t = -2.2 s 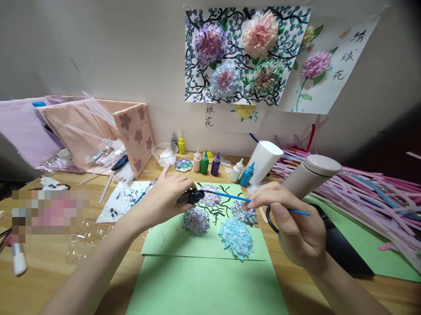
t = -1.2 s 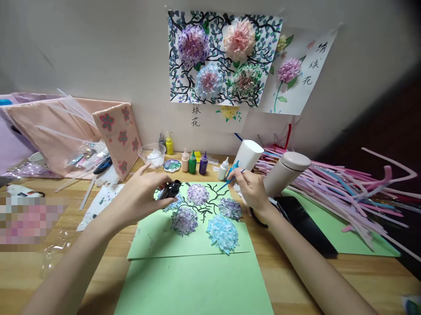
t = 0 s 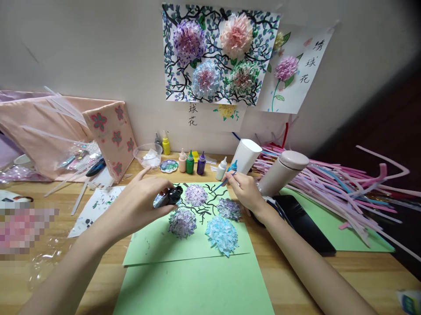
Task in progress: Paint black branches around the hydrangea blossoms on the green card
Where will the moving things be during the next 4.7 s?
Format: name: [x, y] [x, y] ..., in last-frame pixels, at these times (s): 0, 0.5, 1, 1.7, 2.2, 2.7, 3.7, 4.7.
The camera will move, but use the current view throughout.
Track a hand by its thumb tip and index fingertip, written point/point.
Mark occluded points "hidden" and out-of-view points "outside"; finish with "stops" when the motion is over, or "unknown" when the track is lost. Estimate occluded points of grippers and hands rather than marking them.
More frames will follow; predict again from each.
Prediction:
thin blue paintbrush: [225, 181] [228, 178] [229, 177] [231, 171] stops
right hand: [226, 174]/[223, 184] [228, 172]/[226, 184] [229, 172]/[227, 183] [235, 169]/[231, 179] [236, 168]/[233, 178] [234, 168]/[232, 178] [234, 168]/[231, 176] [230, 173]/[231, 183]

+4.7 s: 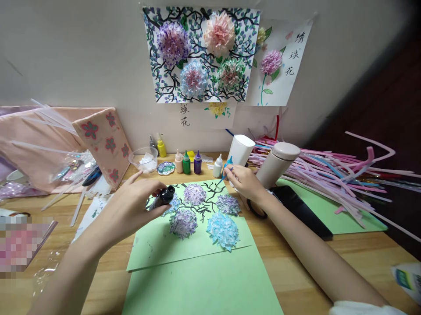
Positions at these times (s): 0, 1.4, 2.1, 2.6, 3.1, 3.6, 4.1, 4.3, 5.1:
small black paint bottle: [163, 197] [172, 195] [174, 192] [175, 192] [168, 191] [164, 189] stops
thin blue paintbrush: [226, 171] hidden [224, 184] [229, 185] [275, 155] [236, 169] [231, 173] stops
left hand: [169, 206]/[165, 196] [173, 201]/[178, 188] [172, 199]/[182, 183] [172, 199]/[182, 184] [170, 197]/[174, 185] [167, 197]/[168, 184] [167, 197]/[169, 184] [167, 197]/[169, 185] [166, 197]/[164, 185]

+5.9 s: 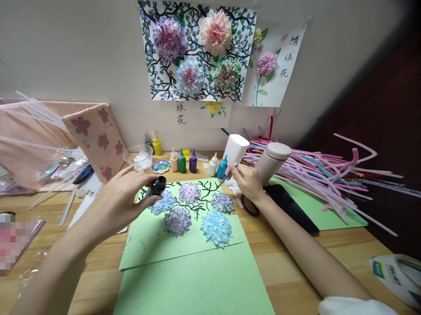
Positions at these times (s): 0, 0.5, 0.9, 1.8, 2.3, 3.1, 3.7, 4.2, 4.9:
small black paint bottle: [157, 187] [156, 187] [157, 187] [155, 186] [155, 186] [163, 197] [166, 203] [166, 204] [160, 201]
thin blue paintbrush: [228, 175] [227, 175] [229, 175] [229, 176] [229, 176] [241, 168] [220, 207] [221, 204] [235, 171]
left hand: [161, 198]/[158, 183] [160, 197]/[158, 184] [162, 198]/[160, 184] [159, 198]/[158, 181] [159, 197]/[158, 182] [165, 204]/[168, 192] [169, 209]/[174, 199] [169, 210]/[175, 201] [165, 207]/[173, 194]
right hand: [230, 166]/[229, 176] [228, 167]/[227, 177] [227, 168]/[228, 179] [228, 168]/[230, 178] [228, 168]/[233, 179] [258, 163]/[242, 170] [231, 213]/[216, 209] [233, 210]/[218, 206] [238, 165]/[233, 172]

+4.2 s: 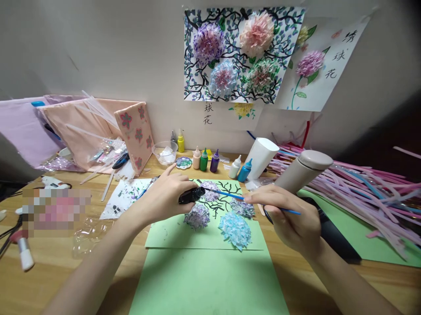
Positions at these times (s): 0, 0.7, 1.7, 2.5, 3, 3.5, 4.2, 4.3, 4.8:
small black paint bottle: [191, 195] [186, 192] stops
thin blue paintbrush: [251, 201] [264, 173] [254, 171] [259, 173] [258, 170] [256, 176] stops
left hand: [194, 201]/[200, 193] [191, 198]/[198, 187] [189, 197]/[195, 186] [192, 197]/[197, 188] [190, 197]/[195, 186] stops
right hand: [264, 209]/[248, 202] [268, 167]/[261, 174] [253, 169]/[249, 178] [259, 167]/[255, 176] stops

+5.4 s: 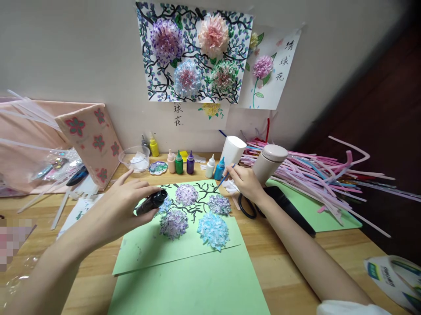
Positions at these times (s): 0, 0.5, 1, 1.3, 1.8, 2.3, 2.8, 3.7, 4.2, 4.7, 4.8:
small black paint bottle: [152, 202] [152, 203] [161, 206] [161, 211] [162, 210] [163, 210] [163, 209] [155, 204] stops
thin blue paintbrush: [224, 179] [224, 178] [216, 194] [214, 206] [213, 209] [217, 213] [214, 215] [216, 184] [215, 185] [213, 187] [213, 187]
left hand: [158, 209]/[163, 193] [158, 208]/[166, 196] [163, 213]/[171, 202] [160, 215]/[171, 206] [162, 216]/[171, 206] [163, 216]/[172, 207] [164, 215]/[173, 205] [156, 210]/[167, 197] stops
right hand: [227, 167]/[225, 177] [225, 171]/[223, 180] [238, 190]/[221, 196] [228, 209]/[210, 208] [225, 217]/[209, 214] [227, 224]/[210, 219] [225, 227]/[210, 220] [216, 179]/[215, 187] [215, 181]/[215, 190] [213, 183]/[213, 192] [212, 184]/[213, 193]

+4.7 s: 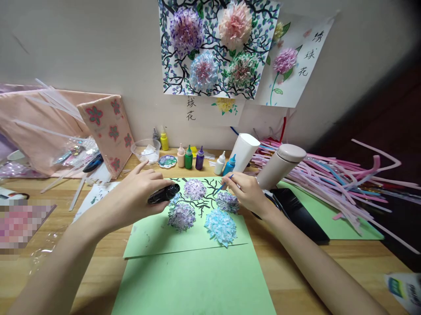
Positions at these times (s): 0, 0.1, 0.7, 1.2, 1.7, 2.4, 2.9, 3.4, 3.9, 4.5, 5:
small black paint bottle: [164, 193] [164, 193] [162, 192] [162, 193] [162, 192] [172, 199] [172, 198] [163, 192] stops
thin blue paintbrush: [223, 183] [223, 183] [229, 180] [225, 180] [227, 181] [231, 198] [231, 203] [237, 174] [226, 177] stops
left hand: [167, 199]/[176, 189] [167, 199]/[176, 189] [166, 197]/[174, 188] [166, 198]/[175, 187] [167, 198]/[176, 187] [173, 206]/[181, 196] [174, 206]/[183, 196] [166, 198]/[176, 187] stops
right hand: [224, 179]/[223, 188] [223, 179]/[223, 188] [229, 175]/[225, 183] [226, 175]/[224, 183] [228, 173]/[226, 183] [250, 199]/[230, 200] [245, 210]/[226, 205] [244, 169]/[235, 177] [230, 171]/[225, 180] [231, 171]/[227, 179] [228, 173]/[226, 183]

